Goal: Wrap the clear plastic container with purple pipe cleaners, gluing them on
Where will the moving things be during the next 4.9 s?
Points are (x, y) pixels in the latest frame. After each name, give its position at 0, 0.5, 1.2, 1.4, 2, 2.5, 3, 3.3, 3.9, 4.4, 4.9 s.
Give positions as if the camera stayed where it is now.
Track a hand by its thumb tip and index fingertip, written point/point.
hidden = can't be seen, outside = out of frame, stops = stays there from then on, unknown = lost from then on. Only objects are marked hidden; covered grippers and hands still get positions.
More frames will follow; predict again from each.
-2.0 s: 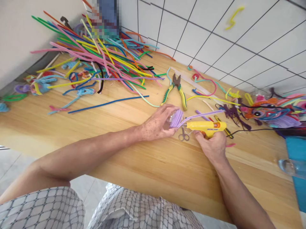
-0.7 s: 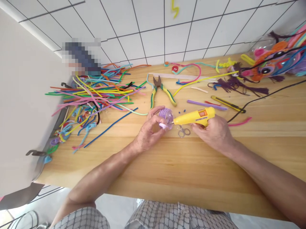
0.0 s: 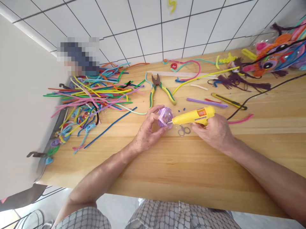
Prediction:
clear plastic container wrapped in purple pipe cleaners: (165, 118) (165, 118) (165, 118) (166, 118) (166, 118) (166, 118) (166, 118) (166, 119) (165, 124) stops
left hand: (168, 127)/(165, 122) (168, 128)/(166, 118) (168, 129)/(165, 116) (168, 128)/(165, 116) (168, 129)/(165, 116) (167, 129)/(165, 116) (167, 129)/(165, 117) (168, 130)/(164, 113) (166, 132)/(168, 114) stops
right hand: (195, 122)/(201, 125) (194, 122)/(196, 122) (195, 122)/(196, 122) (195, 122)/(197, 122) (197, 121)/(197, 122) (197, 122)/(197, 123) (197, 122)/(198, 124) (194, 122)/(195, 122) stops

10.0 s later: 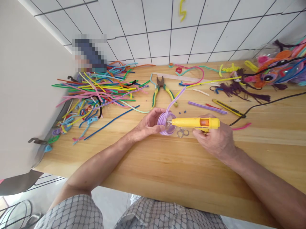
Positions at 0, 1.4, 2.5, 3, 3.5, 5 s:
clear plastic container wrapped in purple pipe cleaners: (166, 123) (167, 124) (167, 123) (168, 115) (167, 115) (167, 120)
yellow hot glue gun: (197, 123) (197, 124) (220, 113) (305, 111) (267, 123) (267, 123)
left hand: (166, 129)/(168, 113) (166, 129)/(168, 113) (166, 130)/(167, 113) (172, 121)/(172, 105) (169, 124)/(172, 109) (171, 131)/(174, 111)
right hand: (199, 126)/(196, 124) (200, 127)/(196, 126) (201, 118)/(205, 123) (282, 112)/(301, 124) (250, 119)/(256, 105) (166, 114)/(175, 114)

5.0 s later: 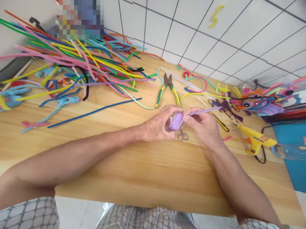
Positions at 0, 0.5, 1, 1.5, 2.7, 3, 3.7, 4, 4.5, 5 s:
clear plastic container wrapped in purple pipe cleaners: (175, 122) (175, 121) (175, 119) (175, 119) (171, 115) stops
left hand: (176, 134)/(184, 114) (172, 133)/(184, 114) (180, 126)/(180, 114) (180, 129)/(181, 112) (175, 114)/(172, 107) (174, 113)/(171, 107) (176, 116)/(173, 107) (175, 115)/(172, 107) (174, 115)/(172, 107) (175, 119)/(175, 110)
right hand: (181, 116)/(184, 117) (181, 117)/(184, 118) (179, 119)/(183, 118) (181, 118)/(183, 117) (173, 125)/(177, 112) (174, 123)/(177, 112) (176, 122)/(178, 115) (173, 124)/(178, 113) (172, 125)/(178, 111) (171, 127)/(174, 110)

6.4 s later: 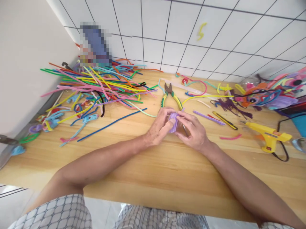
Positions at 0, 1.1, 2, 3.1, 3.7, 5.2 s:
left hand: (174, 120)/(176, 113) (171, 117)/(172, 109) (175, 125)/(174, 109) (175, 128)/(176, 111) (176, 129)/(177, 110) (178, 131)/(177, 111)

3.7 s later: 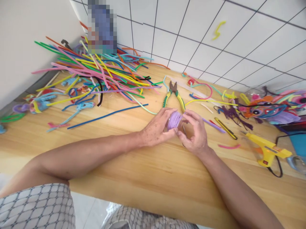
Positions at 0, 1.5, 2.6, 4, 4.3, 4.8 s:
yellow hot glue gun: (268, 149) hidden (218, 126) (223, 126) stops

